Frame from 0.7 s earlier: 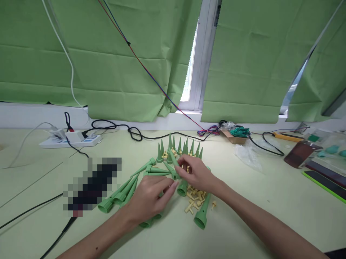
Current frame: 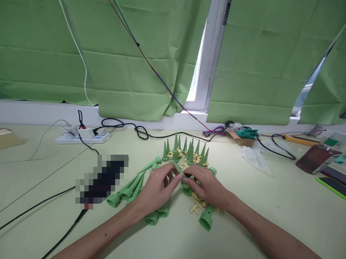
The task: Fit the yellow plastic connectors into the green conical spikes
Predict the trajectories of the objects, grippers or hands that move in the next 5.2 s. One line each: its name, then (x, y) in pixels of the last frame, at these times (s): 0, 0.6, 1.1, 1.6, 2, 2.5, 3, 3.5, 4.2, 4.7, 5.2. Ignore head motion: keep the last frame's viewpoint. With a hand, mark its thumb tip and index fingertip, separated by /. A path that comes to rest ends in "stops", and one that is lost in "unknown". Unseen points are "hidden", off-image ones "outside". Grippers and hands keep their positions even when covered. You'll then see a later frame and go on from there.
green conical spike: (180, 172) (179, 177) (178, 173) (176, 174) (176, 176) (176, 176) (175, 177) (176, 183) hidden hidden hidden
left hand: (181, 175)/(179, 177) (179, 173)/(175, 179) (181, 177)/(177, 179) (179, 177)/(169, 184) (179, 179)/(172, 185) (178, 182)/(172, 186) (181, 178)/(175, 181) (176, 173)/(173, 177) (179, 179)/(175, 187) stops
right hand: (186, 180)/(182, 179) (182, 188)/(178, 178) (183, 186)/(179, 178) (187, 176)/(183, 172) (187, 176)/(184, 175) (187, 176)/(185, 177) (187, 177)/(185, 177) (194, 171)/(186, 164) (192, 172)/(183, 170) (189, 173)/(183, 169) (188, 173)/(183, 166)

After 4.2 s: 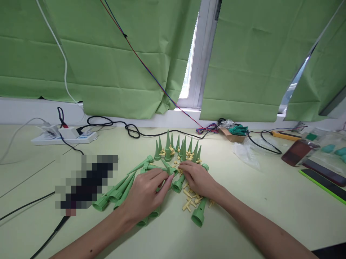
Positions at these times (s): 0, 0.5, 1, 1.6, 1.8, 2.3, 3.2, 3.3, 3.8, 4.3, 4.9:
right hand: (185, 171)/(176, 169) (182, 171)/(176, 168) (181, 171)/(175, 165) (179, 172)/(177, 168) (179, 171)/(177, 168) (179, 171)/(177, 164) (179, 170)/(178, 172) (179, 169)/(178, 172) (179, 170)/(176, 171) (177, 173)/(175, 171) (177, 177)/(177, 171)

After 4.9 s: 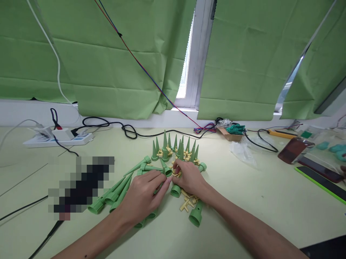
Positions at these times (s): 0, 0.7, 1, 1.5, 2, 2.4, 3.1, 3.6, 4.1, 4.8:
green conical spike: hidden hidden hidden hidden hidden hidden hidden hidden (164, 185) (163, 177)
yellow plastic connector: (176, 171) (177, 171) (177, 169) (173, 181) (172, 178) (173, 177) (173, 177) (173, 177) (175, 173) (175, 171)
left hand: (168, 181)/(164, 189) (167, 180)/(164, 188) (166, 178)/(166, 180) (165, 178)/(167, 180) (165, 178)/(167, 182) (165, 180)/(168, 182) (166, 181)/(169, 183) (167, 180)/(169, 183) (166, 173)/(162, 164) (168, 177)/(160, 186)
right hand: (175, 177)/(174, 171) (176, 173)/(176, 170) (176, 170)/(176, 168) (171, 184)/(168, 181) (172, 181)/(171, 179) (176, 179)/(173, 183) (176, 181)/(173, 184) (177, 181)/(174, 185) (180, 173)/(178, 178) (180, 172)/(178, 176)

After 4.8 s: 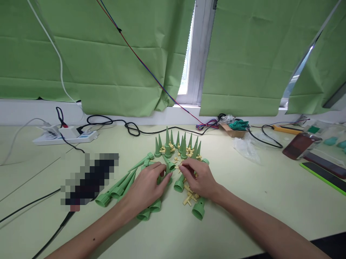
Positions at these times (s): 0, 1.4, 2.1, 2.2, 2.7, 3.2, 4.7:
left hand: (170, 173)/(163, 181) (169, 162)/(168, 162) (168, 162)/(169, 166) (168, 163)/(169, 166) (169, 166)/(168, 167) (170, 166)/(168, 167) (171, 167)/(168, 167)

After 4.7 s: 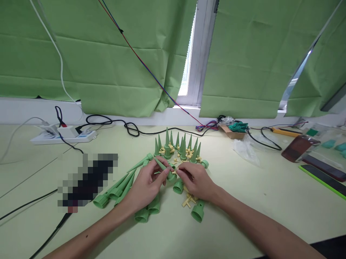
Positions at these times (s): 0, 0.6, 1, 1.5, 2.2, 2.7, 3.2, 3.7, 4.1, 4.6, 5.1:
green conical spike: (167, 171) (167, 171) (167, 172) (168, 173) (170, 178) (173, 180) (176, 183) (175, 171) (174, 177) stops
left hand: (171, 168)/(168, 168) (171, 167)/(168, 167) (171, 170)/(170, 170) (171, 175)/(174, 175) (169, 181)/(178, 179) (163, 184)/(181, 181) (169, 182)/(181, 174) (168, 167)/(163, 181) (172, 169)/(160, 182) (172, 174)/(165, 182) (172, 177)/(169, 181)
right hand: (179, 172)/(178, 177) (180, 171)/(179, 176) (179, 173)/(177, 178) (178, 173)/(179, 180) (177, 172)/(179, 179) (175, 170)/(179, 180) (177, 166)/(181, 176) (181, 162)/(183, 171) (180, 165)/(182, 174) stops

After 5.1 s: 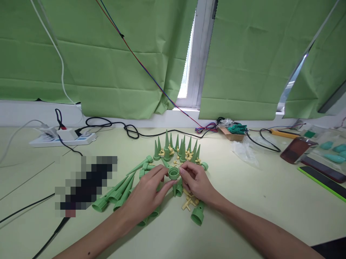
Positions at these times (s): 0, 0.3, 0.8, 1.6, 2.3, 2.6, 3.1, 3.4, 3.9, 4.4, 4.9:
left hand: (172, 179)/(168, 184) (173, 180)/(170, 183) (168, 182)/(176, 178) (163, 181)/(172, 177) (174, 171)/(170, 183) (175, 173)/(168, 183) (175, 179)/(167, 184) (174, 181)/(170, 183) (174, 182)/(171, 184) (172, 185)/(176, 185) (171, 181)/(176, 170)
right hand: (179, 169)/(182, 177) (179, 168)/(182, 177) (178, 170)/(181, 178) (178, 170)/(181, 180) (179, 169)/(180, 176) (179, 169)/(180, 176) (178, 170)/(179, 179) (177, 171)/(180, 180) (177, 171)/(182, 182) (178, 170)/(188, 183) (180, 167)/(187, 181)

